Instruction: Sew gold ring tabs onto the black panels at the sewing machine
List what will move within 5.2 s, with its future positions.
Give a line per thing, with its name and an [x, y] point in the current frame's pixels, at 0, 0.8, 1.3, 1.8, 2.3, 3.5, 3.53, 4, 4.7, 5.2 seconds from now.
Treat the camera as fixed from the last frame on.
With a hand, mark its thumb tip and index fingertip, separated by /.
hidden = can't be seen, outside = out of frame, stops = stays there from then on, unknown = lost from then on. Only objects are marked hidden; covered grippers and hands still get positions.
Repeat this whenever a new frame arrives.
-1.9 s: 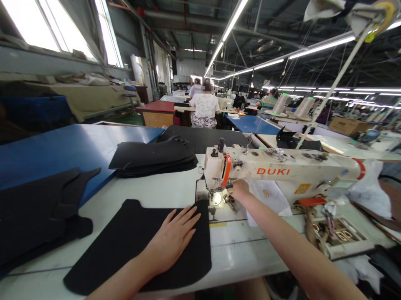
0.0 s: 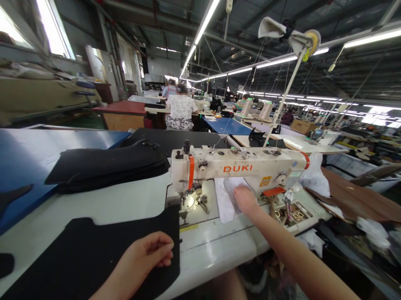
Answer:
short black strap tab: [179, 241] [190, 241] [192, 237] [190, 242] [184, 243] [174, 255] [174, 255] [173, 257] [177, 253] [179, 254]
small gold ring: hidden [207, 233] [199, 232] [193, 241] [188, 242] [180, 253] [180, 253] [172, 256] stops
left hand: [176, 244]/[172, 251] [184, 245]/[187, 250] [186, 245]/[189, 247] [184, 254]/[194, 251] [184, 245]/[185, 250] [182, 254]/[178, 253] [182, 254]/[178, 254] [172, 261]/[167, 263] [177, 263]/[172, 253] [176, 259]/[176, 260]
right hand: [229, 189]/[230, 187] [211, 234]/[209, 235] [199, 236]/[203, 239] [193, 240]/[200, 242] [186, 240]/[195, 239] [179, 250]/[185, 250] [179, 251]/[185, 251] [179, 267]/[178, 262] [185, 257]/[182, 261] [184, 258]/[184, 249]

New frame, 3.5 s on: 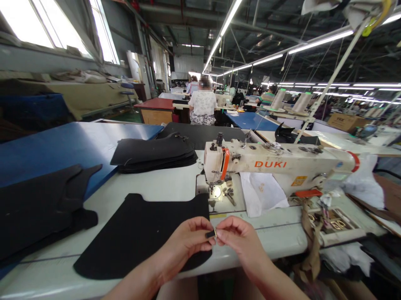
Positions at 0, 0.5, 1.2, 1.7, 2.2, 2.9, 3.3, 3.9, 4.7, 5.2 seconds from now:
black fabric panel: [145, 233] [145, 233] [145, 233] [145, 233] [145, 233] [145, 233] [149, 231] [150, 230] [154, 227] [156, 226]
short black strap tab: [211, 233] [209, 235] [213, 232] [214, 233] [214, 234] [208, 218] [206, 202] [207, 203] hidden hidden
small gold ring: [216, 233] [208, 234] [208, 232] [209, 234] [209, 235] [203, 219] [201, 202] hidden hidden hidden
left hand: [218, 234]/[213, 233] [208, 238]/[204, 239] [215, 240]/[209, 232] [212, 237]/[211, 239] [210, 239]/[213, 242] [203, 212]/[206, 210] [199, 211]/[202, 194] [204, 203]/[206, 208] [204, 203]/[206, 209] [206, 205]/[204, 211]
right hand: [216, 231]/[219, 232] [215, 245]/[214, 240] [220, 237]/[218, 240] [219, 238]/[219, 231] [220, 237]/[216, 241] [210, 220]/[210, 222] [208, 204]/[207, 206] [208, 204]/[206, 207] [209, 234]/[204, 221] [209, 262]/[204, 236]

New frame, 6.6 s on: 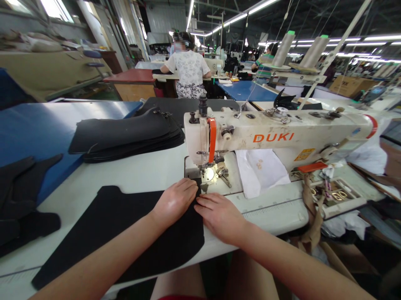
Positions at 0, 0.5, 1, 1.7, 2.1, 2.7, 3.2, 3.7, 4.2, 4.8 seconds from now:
black fabric panel: [124, 227] [123, 227] [123, 227] [138, 208] [140, 204] stops
left hand: [197, 192]/[197, 197] [198, 192]/[198, 196] [198, 193]/[200, 195] [200, 184]/[205, 180] [201, 181]/[205, 177] [201, 180]/[204, 176] [200, 181]/[205, 177] [199, 181]/[203, 177] [201, 180]/[204, 174] [200, 178]/[204, 175]
right hand: [200, 216]/[193, 210] [201, 208]/[197, 203] [200, 206]/[197, 199] [206, 189]/[203, 188] stops

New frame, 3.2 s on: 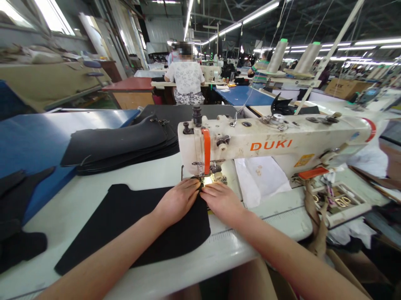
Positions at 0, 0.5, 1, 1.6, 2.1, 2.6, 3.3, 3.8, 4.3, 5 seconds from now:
black fabric panel: [135, 221] [134, 221] [135, 216] [135, 218] [102, 275] [101, 278] [140, 237] [139, 236] [103, 270] [97, 275]
short black strap tab: hidden hidden hidden hidden [191, 213] [191, 218] [191, 203] [191, 202] [191, 206] [188, 207]
pink thread snips with tan ribbon: [330, 193] [330, 193] [330, 193] [330, 193] [330, 193] [330, 193] [328, 189] [327, 185] [281, 200] [201, 226]
left hand: [197, 192]/[203, 187] [197, 192]/[202, 187] [198, 190]/[202, 184] [198, 188]/[202, 184] [183, 226]/[192, 216] [189, 212]/[191, 216] [188, 206]/[187, 207] [187, 205]/[186, 205] [187, 208]/[188, 210] [185, 208]/[185, 212]
right hand: [203, 199]/[201, 198] [204, 200]/[201, 200] [202, 197]/[200, 198] [203, 198]/[200, 199] [193, 241]/[187, 234] [193, 247]/[185, 240] [315, 187]/[309, 184] [334, 183]/[338, 177] unknown

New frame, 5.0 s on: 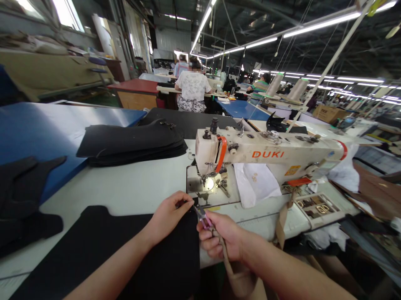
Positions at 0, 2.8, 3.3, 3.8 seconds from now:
black fabric panel: [116, 252] [123, 138] stops
left hand: [193, 201]/[192, 206] [137, 168]/[132, 148] outside [23, 248]/[62, 223]

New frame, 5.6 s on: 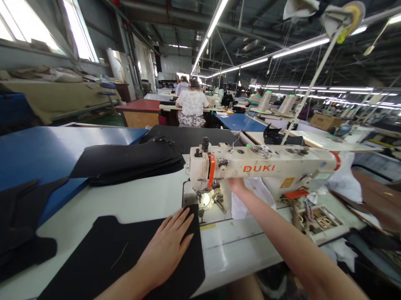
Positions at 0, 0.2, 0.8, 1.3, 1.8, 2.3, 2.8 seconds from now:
short black strap tab: hidden [229, 182] [207, 223] [203, 223] [203, 223] [207, 228] [212, 233]
small gold ring: hidden hidden hidden hidden hidden [240, 214] [226, 232]
left hand: [192, 236]/[196, 215] [190, 236]/[193, 216] [206, 227]/[205, 229] [201, 225]/[199, 229] [200, 224]/[199, 228] [203, 230]/[203, 233] [207, 236]/[208, 241]
right hand: [219, 171]/[220, 168] [229, 182]/[227, 183] [243, 209]/[235, 207] [254, 194]/[250, 196] [253, 193]/[248, 195] [242, 219]/[239, 212] [231, 235]/[227, 236]

